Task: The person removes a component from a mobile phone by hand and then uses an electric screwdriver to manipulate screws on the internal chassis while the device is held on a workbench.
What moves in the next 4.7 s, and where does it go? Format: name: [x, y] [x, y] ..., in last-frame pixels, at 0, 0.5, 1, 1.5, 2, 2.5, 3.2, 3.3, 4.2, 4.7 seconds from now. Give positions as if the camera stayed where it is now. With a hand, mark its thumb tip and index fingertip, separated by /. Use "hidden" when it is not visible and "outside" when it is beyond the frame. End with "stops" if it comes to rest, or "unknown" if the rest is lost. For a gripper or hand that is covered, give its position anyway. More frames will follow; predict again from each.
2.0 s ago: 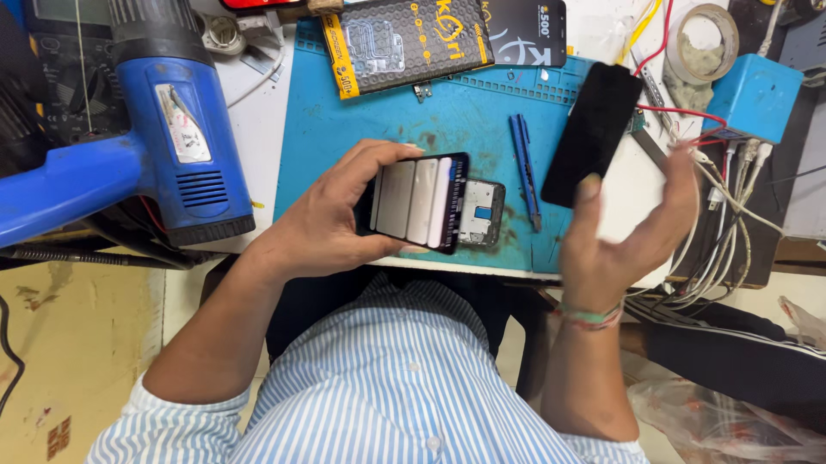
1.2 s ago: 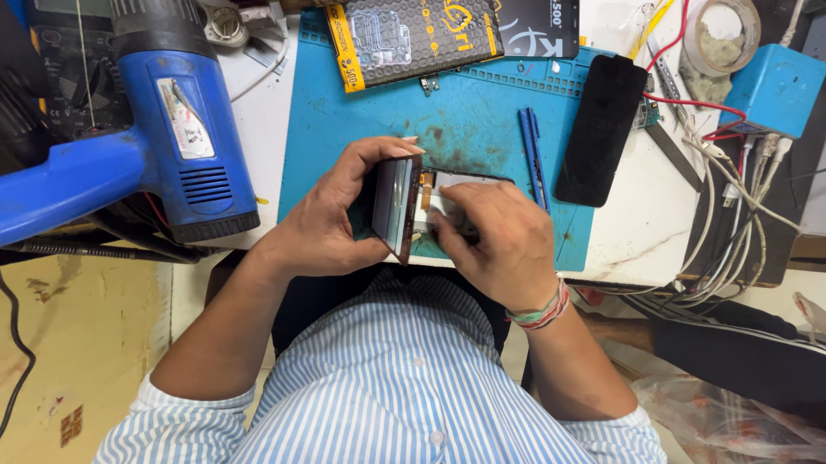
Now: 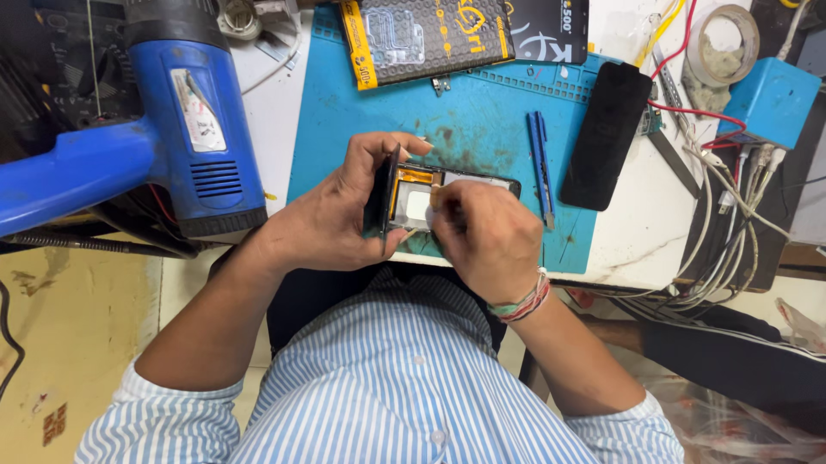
phone display panel with copper-colored back: [386, 193] [404, 207] [410, 209] [414, 208] [414, 210] [413, 210] [368, 200] [363, 198] [260, 213] [420, 217]
phone chassis with white label: [441, 202] [441, 202] [441, 202] [441, 202] [441, 202] [441, 202] [442, 205] [445, 206] [459, 203] [488, 195]
small piece of amber tape: [436, 182] [433, 183] [460, 165] [488, 147] [517, 127] [505, 137] stops
left hand: [408, 237]/[405, 146] [410, 233]/[409, 148] [406, 237]/[404, 151] [409, 237]/[410, 154] [414, 243]/[409, 156] [411, 242]/[407, 157] [413, 235]/[402, 160] [404, 229]/[398, 157] [310, 190]/[273, 144] [441, 219]/[475, 169]
right hand: [434, 209]/[445, 196] [433, 217]/[432, 200] [453, 193]/[465, 190] [447, 186]/[461, 185] [524, 133]/[531, 129] [461, 186]/[466, 177] [435, 196]/[452, 180] [434, 203]/[451, 175] [440, 221]/[474, 167] [474, 274]/[456, 241]

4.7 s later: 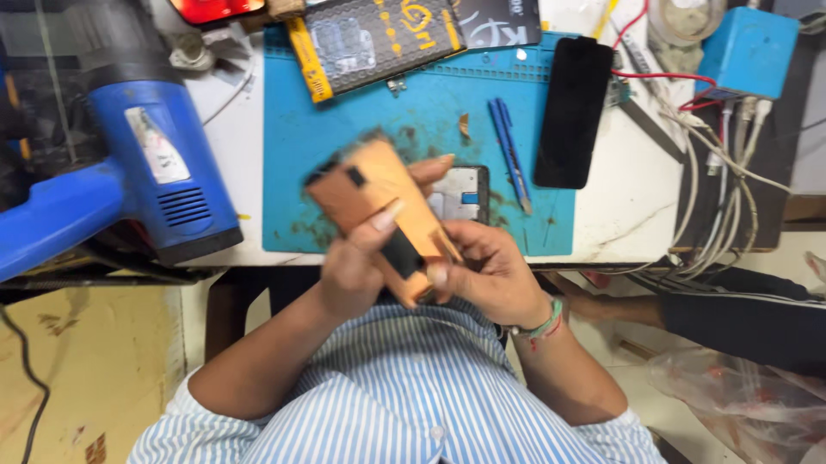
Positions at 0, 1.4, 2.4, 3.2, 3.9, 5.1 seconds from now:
phone display panel with copper-colored back: [385, 219] [736, 85] stops
phone chassis with white label: [452, 196] [452, 196] [452, 196] [408, 187] [392, 189] [383, 192]
black phone screen: [573, 113] [589, 105] stops
blue utility knife: [508, 153] [535, 122] [566, 138] hidden hidden [479, 186]
left hand: [383, 220]/[420, 166] [412, 229]/[373, 124] [416, 229]/[393, 137] [391, 231]/[354, 153] [386, 230]/[357, 157] [389, 231]/[361, 158]
right hand: [438, 271]/[421, 239] [529, 166]/[535, 143] [579, 180]/[591, 181] [395, 163]/[390, 145] [396, 169]/[367, 148] [393, 174]/[364, 149]

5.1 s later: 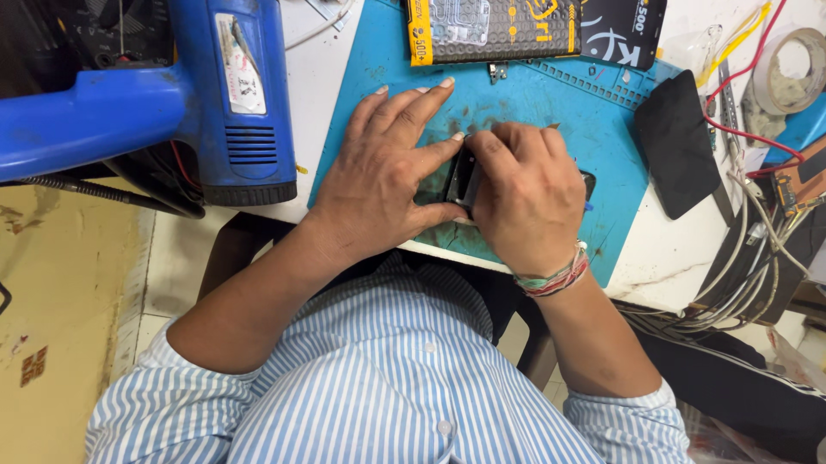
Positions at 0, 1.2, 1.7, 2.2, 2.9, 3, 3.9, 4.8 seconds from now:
phone chassis with white label: [470, 183] [520, 190] [526, 196] [526, 196] [477, 182] [518, 185] [476, 182] [522, 187]
blue utility knife: [587, 206] [582, 217] [487, 222] [527, 219] [582, 214] [590, 213] hidden [483, 211]
left hand: [463, 223]/[456, 141] [457, 225]/[455, 147] [466, 247]/[468, 198] [420, 181]/[391, 183] [465, 223]/[457, 142] [462, 222]/[455, 143] [462, 225]/[455, 142] [446, 206]/[441, 197]
right hand: [490, 168]/[473, 134] [469, 201]/[457, 177] [486, 227]/[498, 216] [511, 204]/[504, 179] [486, 181]/[472, 139] [474, 199]/[465, 159] [498, 179]/[475, 144] [470, 218]/[482, 187]

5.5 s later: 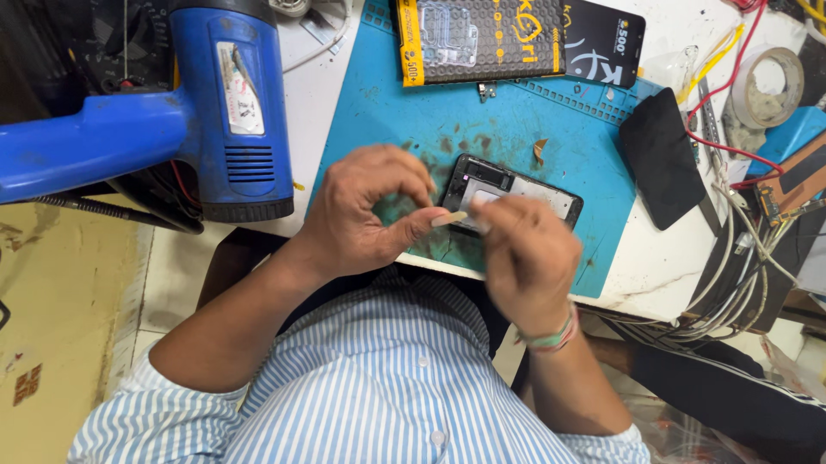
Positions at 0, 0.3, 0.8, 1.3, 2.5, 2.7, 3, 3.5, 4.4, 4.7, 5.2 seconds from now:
phone chassis with white label: [510, 202] [477, 198] [468, 198] [468, 203] [530, 212] [529, 213] [533, 217] [534, 219] [506, 208] [466, 199] [466, 195]
blue utility knife: [522, 224] [542, 224] [576, 223] [576, 227] [592, 230] [592, 239] [590, 236] [722, 271] [621, 241] [582, 229] [573, 236]
left hand: [449, 227]/[426, 203] [458, 247]/[449, 153] [458, 241]/[454, 152] [455, 241]/[453, 157] [462, 239]/[469, 160] [462, 238]/[470, 159] [463, 236]/[472, 159] [467, 247]/[470, 202] [442, 227]/[419, 190] [451, 238]/[456, 147] [449, 234]/[455, 146]
right hand: [489, 216]/[480, 195] [496, 186]/[480, 156] [490, 184]/[472, 161] [485, 203]/[469, 179] [487, 216]/[478, 192] [488, 206]/[483, 180] [478, 235]/[472, 212] [824, 236]/outside [505, 214]/[496, 200] [485, 185]/[468, 158] [473, 200]/[458, 175]

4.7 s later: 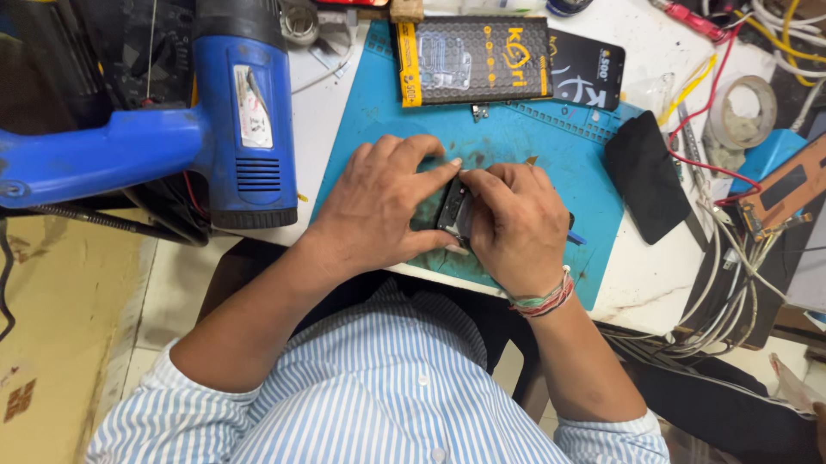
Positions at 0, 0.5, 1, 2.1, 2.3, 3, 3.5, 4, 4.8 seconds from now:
phone chassis with white label: [465, 213] [465, 209] [477, 218] [481, 219] [478, 219] [478, 218] [486, 213] [485, 217] [478, 218]
blue utility knife: [574, 238] [565, 243] hidden [590, 240] [579, 239] [585, 227] [569, 274] [576, 259] [587, 236]
left hand: [452, 250]/[455, 165] [450, 246]/[454, 164] [452, 250]/[459, 166] [461, 314]/[450, 184] [462, 298]/[451, 184] [462, 295]/[451, 185] [463, 298]/[450, 186] [444, 247]/[420, 245] [466, 300]/[450, 182]
right hand: [483, 200]/[466, 174] [472, 214]/[457, 190] [507, 242]/[484, 215] [506, 172]/[497, 155] [501, 166]/[492, 147] [493, 194]/[475, 171] [473, 280]/[451, 259] [486, 238]/[481, 230] [487, 204]/[472, 175]

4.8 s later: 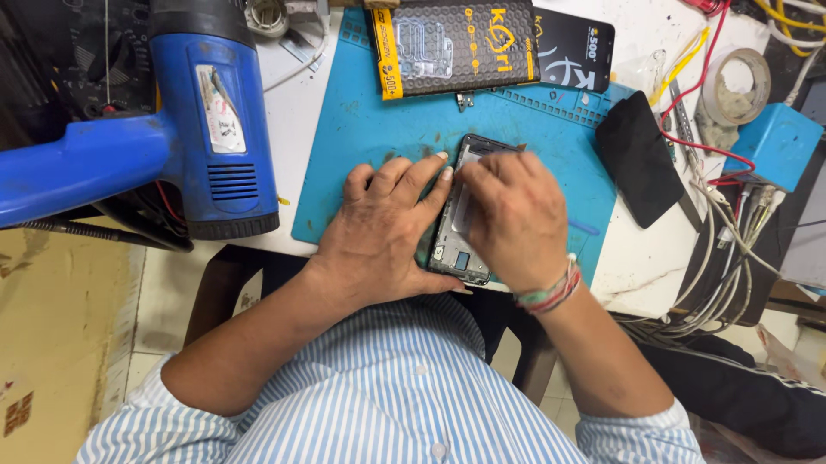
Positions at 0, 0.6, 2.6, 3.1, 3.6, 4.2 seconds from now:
phone chassis with white label: [470, 211] [478, 217] [454, 192] [438, 186] [445, 195] [443, 182]
blue utility knife: [582, 227] hidden hidden hidden [610, 206] [610, 206]
left hand: [462, 295]/[440, 176] [461, 305]/[442, 190] [428, 262]/[440, 248] [425, 257]/[432, 241] [460, 265]/[453, 227] [497, 251]/[493, 208]
right hand: [479, 196]/[461, 168] [485, 260]/[477, 249] outside unknown

